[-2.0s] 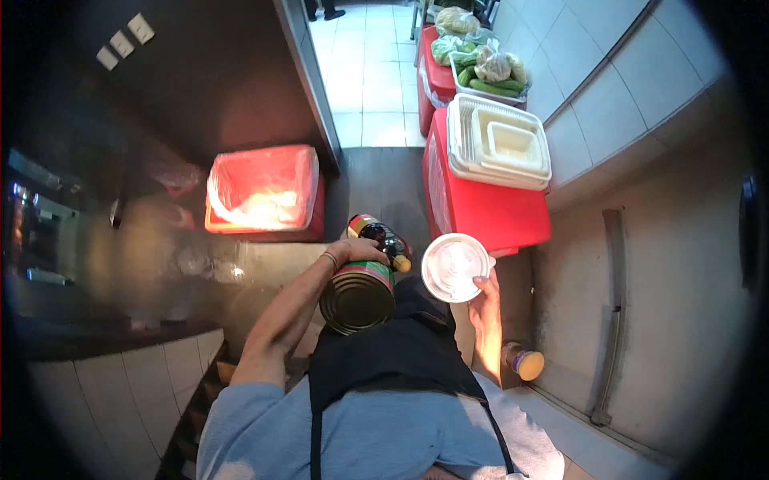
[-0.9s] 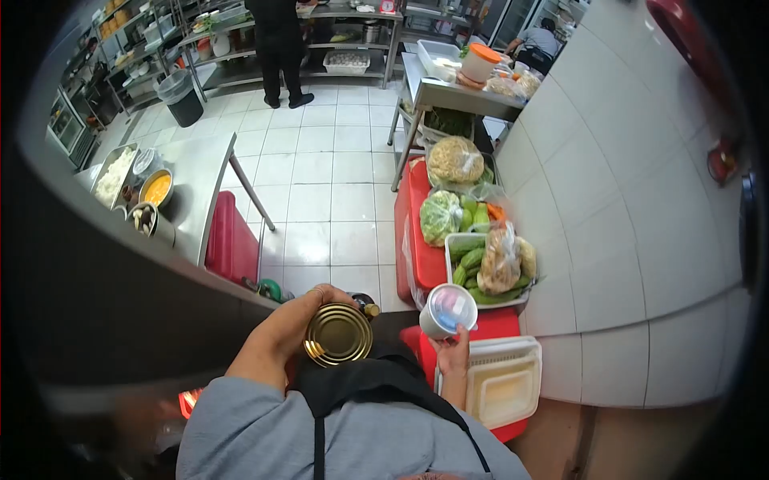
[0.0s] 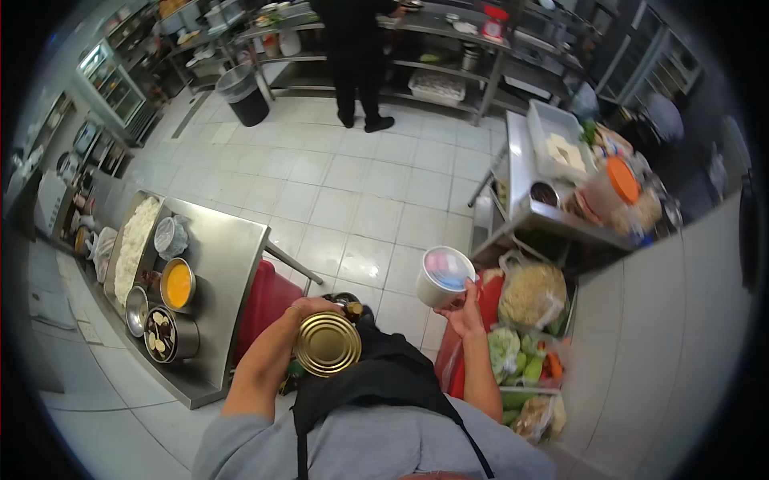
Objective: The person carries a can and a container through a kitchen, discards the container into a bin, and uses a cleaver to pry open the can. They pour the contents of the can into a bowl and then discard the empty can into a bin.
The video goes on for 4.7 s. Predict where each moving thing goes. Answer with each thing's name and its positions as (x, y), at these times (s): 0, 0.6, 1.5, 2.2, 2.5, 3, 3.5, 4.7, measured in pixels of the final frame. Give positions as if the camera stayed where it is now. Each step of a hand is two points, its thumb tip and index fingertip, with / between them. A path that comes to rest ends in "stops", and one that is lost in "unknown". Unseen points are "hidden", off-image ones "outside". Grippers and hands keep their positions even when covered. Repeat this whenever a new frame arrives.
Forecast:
large gold-topped can with green label: (327, 343) (321, 247) (274, 172) (232, 136) (221, 126) (201, 104) (187, 96) (177, 86)
dark sauce bottle with yellow cap: (347, 307) (332, 212) (278, 151) (231, 124) (219, 117) (200, 98) (191, 92) (187, 80)
white lidded plastic tub: (445, 277) (419, 209) (354, 104) (300, 95) (261, 78) (289, 99) (263, 97) (237, 83)
left hand: (341, 314)/(340, 322) (331, 217)/(324, 221) (276, 154)/(279, 160) (232, 127)/(236, 129) (220, 118)/(223, 121) (202, 97)/(204, 101) (190, 91)/(191, 95) (184, 81)/(184, 84)
right hand: (470, 282)/(451, 283) (440, 204)/(429, 214) (359, 103)/(360, 110) (301, 89)/(311, 95) (266, 72)/(273, 73) (292, 94)/(294, 97) (265, 90)/(270, 96) (235, 81)/(238, 86)

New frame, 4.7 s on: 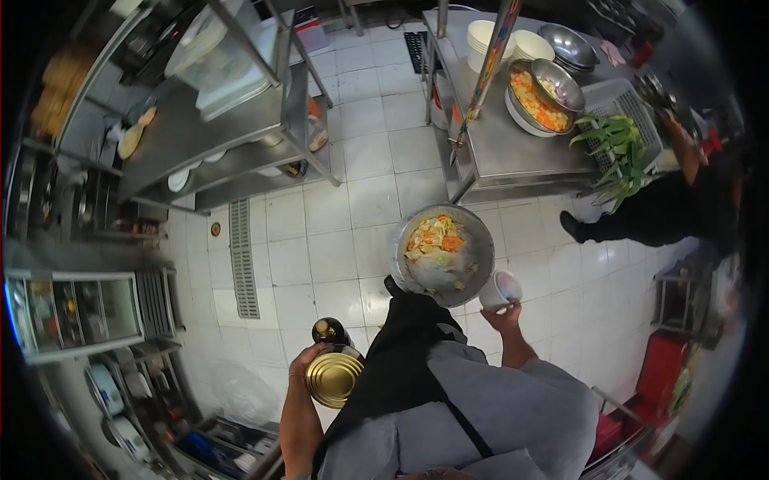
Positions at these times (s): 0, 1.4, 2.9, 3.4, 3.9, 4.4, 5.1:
large gold-topped can with green label: (335, 376) (323, 130) outside outside outside outside outside
dark sauce bottle with yellow cap: (328, 332) (346, 101) outside outside outside outside outside
white lidded plastic tub: (501, 292) (419, 102) outside outside outside outside (548, 6)
left hand: (328, 343)/(334, 348) (344, 107)/(340, 117) outside outside outside outside outside
right hand: (512, 299)/(502, 293) (446, 102)/(423, 110) outside outside outside outside/(499, 4) (543, 3)/(542, 10)

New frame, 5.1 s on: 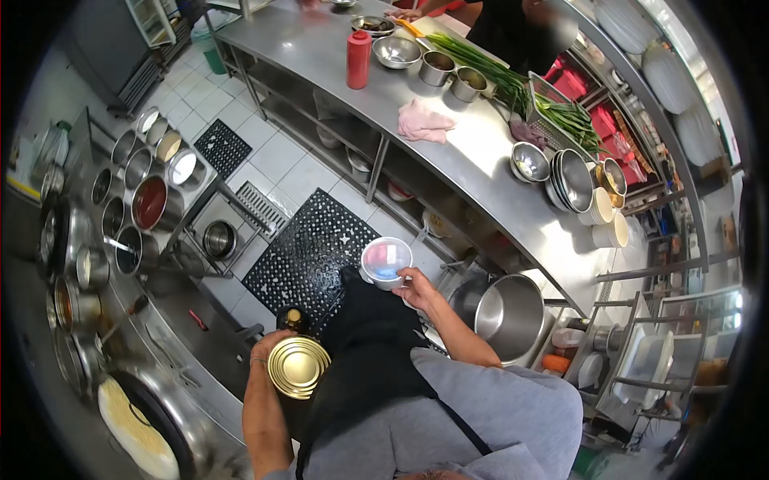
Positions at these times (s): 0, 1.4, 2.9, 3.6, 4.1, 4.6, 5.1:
large gold-topped can with green label: (298, 366) (252, 288) (241, 278) (246, 270) (343, 286) (385, 280) (419, 321)
dark sauce bottle with yellow cap: (292, 320) (253, 260) (247, 243) (252, 236) (296, 257) (337, 257) (386, 221)
white lidded plastic tub: (386, 263) (359, 131) (346, 113) (346, 113) hidden hidden hidden
left hand: (294, 332)/(297, 336) (257, 269)/(261, 271) (247, 256)/(251, 256) (253, 247)/(255, 250) (296, 273)/(292, 272) (333, 274)/(332, 262) (382, 237)/(380, 231)
right hand: (399, 271)/(399, 268) (366, 134)/(360, 139) (269, 225)/(271, 230) (257, 263)/(264, 253) (358, 292)/(363, 284) (394, 294)/(403, 289) (421, 336)/(429, 337)

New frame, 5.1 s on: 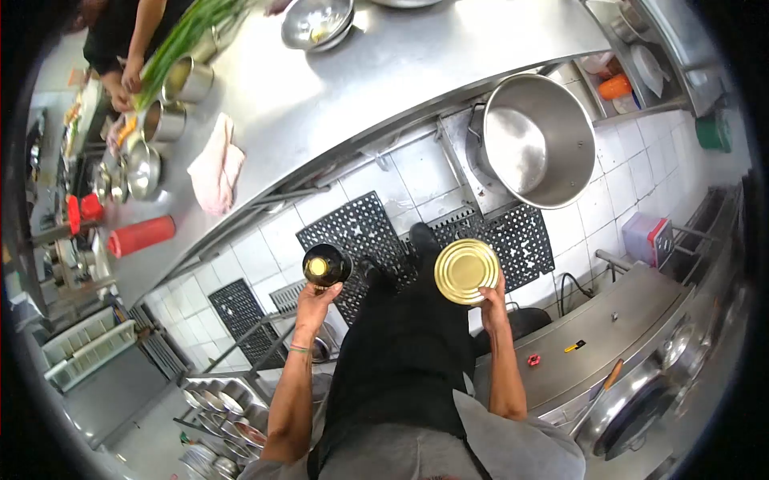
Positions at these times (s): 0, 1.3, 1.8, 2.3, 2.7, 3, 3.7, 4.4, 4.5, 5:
large gold-topped can with green label: (466, 271) (453, 290) (459, 302) (458, 313) (473, 331) (480, 343) (570, 347) (688, 242) (694, 224) (696, 145)
dark sauce bottle with yellow cap: (324, 265) (244, 235) hidden hidden hidden hidden hidden hidden hidden hidden
left hand: (339, 282)/(334, 273) (227, 224)/(236, 227) (238, 209)/(237, 200) (238, 205)/(237, 201) (320, 250)/(321, 247) (425, 304)/(429, 296) (565, 345)/(564, 318) (691, 223)/(681, 209) (698, 205)/(685, 190) (695, 134)/(678, 120)
right hand: (482, 290)/(493, 265) (462, 317)/(466, 296) (467, 332)/(477, 310) (465, 340)/(472, 320) (480, 360)/(482, 336) (483, 373)/(492, 349) (578, 373)/(582, 343) (697, 264)/(690, 247) (704, 245)/(694, 228) (710, 157)/(694, 141)

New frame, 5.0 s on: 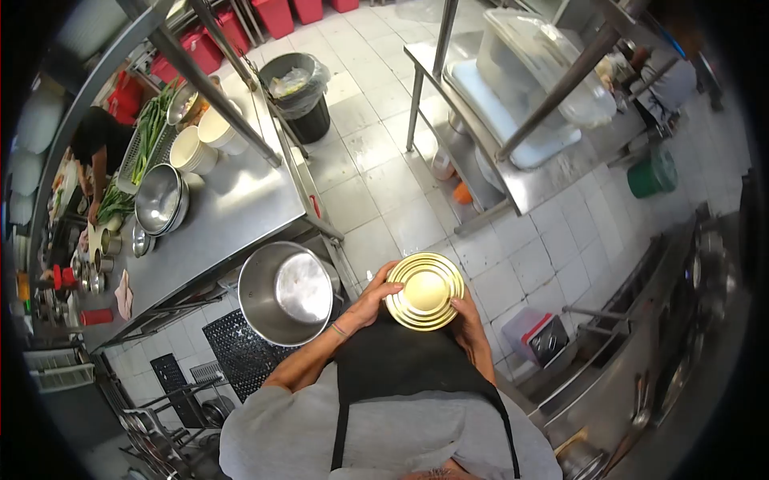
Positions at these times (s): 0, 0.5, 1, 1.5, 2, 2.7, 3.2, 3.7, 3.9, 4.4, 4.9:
large gold-topped can with green label: (424, 292) (395, 215) (350, 95) (328, 37) (282, 37) (279, 12) (255, 28) (243, 52) (237, 57) (238, 64) (241, 64)
left hand: (400, 286)/(402, 263) (373, 231)/(368, 215) (331, 98)/(323, 102) (317, 44)/(310, 51) (276, 47)/(279, 53) (275, 12)/(272, 26) (264, 18)/(261, 32) (250, 37)/(251, 55) (244, 42)/(246, 60) (245, 49)/(250, 66) (248, 49)/(248, 63)
right hand: (453, 301)/(449, 278) (417, 193)/(406, 187) (368, 80)/(362, 82) (338, 17)/(329, 29) (285, 18)/(282, 31) (278, 2)/(278, 15) outside/(260, 9) (243, 15)/(243, 24) (231, 25)/(233, 34) (234, 56)/(235, 60) (209, 149)/(209, 153)

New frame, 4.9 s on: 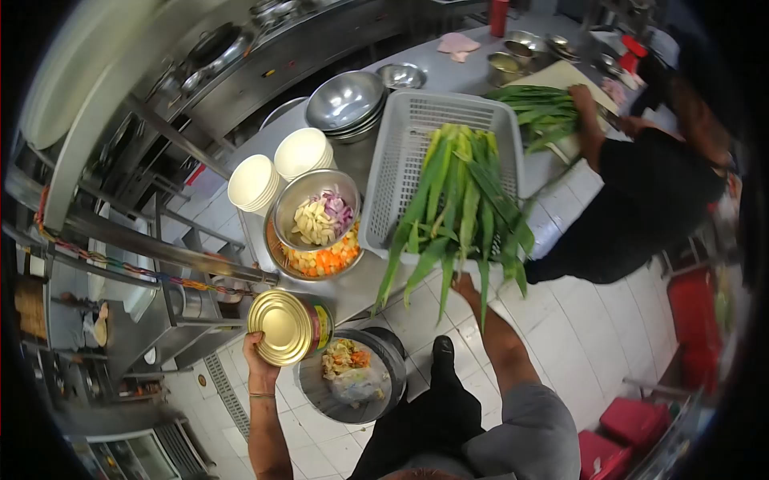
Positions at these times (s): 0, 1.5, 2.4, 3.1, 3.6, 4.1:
large gold-topped can with green label: (288, 326) (261, 470) (214, 468) (149, 371) (143, 335) (141, 335)
steel cleaver with red handle: hidden (462, 389) (329, 390) (155, 332) (124, 309) (130, 304)
left hand: (256, 332)/(270, 317) outside/(261, 469) outside/(216, 473) (145, 384)/(150, 375) (138, 348)/(146, 339) (136, 346)/(143, 336)
right hand: (447, 270)/(450, 267) (465, 409)/(466, 407) (337, 420)/(339, 413) (174, 368)/(177, 369) (135, 337)/(141, 341) (137, 326)/(146, 330)

